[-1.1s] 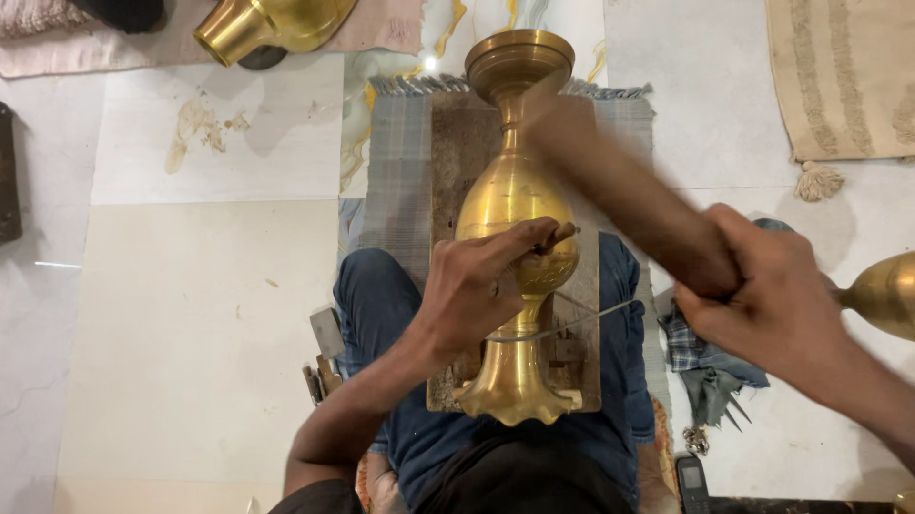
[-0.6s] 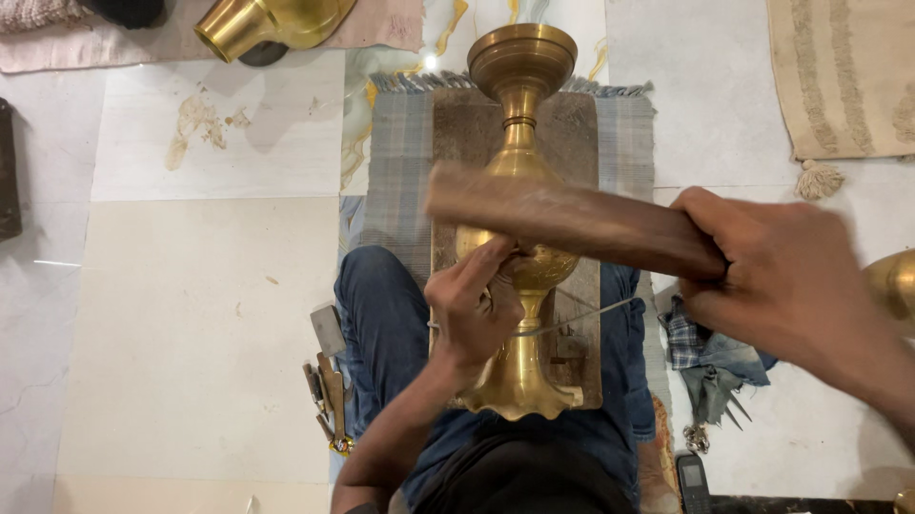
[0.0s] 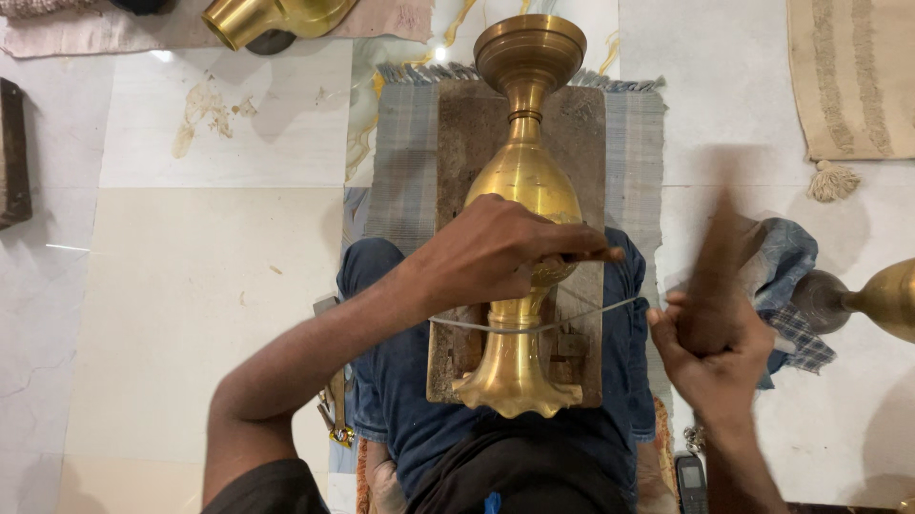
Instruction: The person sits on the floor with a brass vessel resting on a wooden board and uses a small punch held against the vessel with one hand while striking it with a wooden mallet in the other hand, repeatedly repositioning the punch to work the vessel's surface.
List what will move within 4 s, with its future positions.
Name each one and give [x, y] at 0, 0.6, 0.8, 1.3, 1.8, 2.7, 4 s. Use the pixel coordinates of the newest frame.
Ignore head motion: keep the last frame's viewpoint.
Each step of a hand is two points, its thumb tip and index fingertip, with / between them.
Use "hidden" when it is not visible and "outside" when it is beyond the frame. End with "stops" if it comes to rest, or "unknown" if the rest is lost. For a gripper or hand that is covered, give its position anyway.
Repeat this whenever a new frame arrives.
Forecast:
wooden mallet stick: [718, 254] [663, 307] [670, 335] [665, 333] [742, 267] [562, 232] [695, 346]
small metal punch: [589, 256] [596, 289] [592, 296] [589, 293] [572, 257] hidden [586, 297]
left hand: [556, 268]/[607, 251] [570, 270]/[605, 284] [580, 276]/[603, 293] [575, 273]/[604, 289] [534, 262]/[579, 238] [503, 254]/[512, 235] [567, 283]/[599, 297]
right hand: [656, 311]/[680, 300] [606, 348]/[621, 339] [600, 354]/[610, 361] [615, 353]/[628, 346] [663, 305]/[680, 300] [717, 309]/[735, 275] [617, 346]/[633, 346]

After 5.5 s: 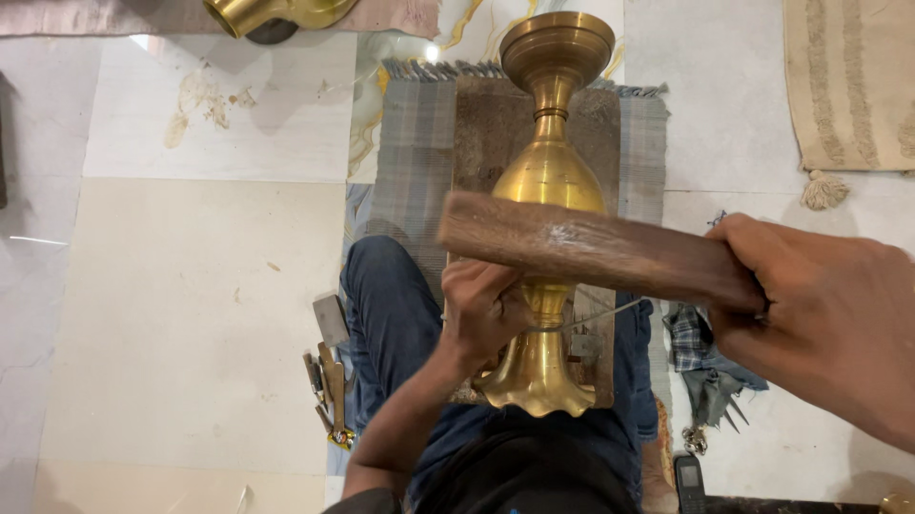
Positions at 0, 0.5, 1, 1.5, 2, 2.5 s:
wooden mallet stick: [603, 253] [557, 275] [675, 252] [744, 346] [683, 326] [719, 431]
small metal punch: hidden hidden [584, 278] [603, 295] [596, 294] [594, 316]
left hand: [507, 284]/[532, 253] [504, 263]/[510, 273] [553, 288]/[594, 262] [571, 269]/[619, 285] [563, 277]/[617, 294] [568, 293]/[601, 314]
right hand: [727, 317]/[729, 280] [719, 333]/[721, 290] [630, 335]/[647, 318] [655, 340]/[668, 347] [619, 357]/[635, 349] [638, 356]/[650, 370]

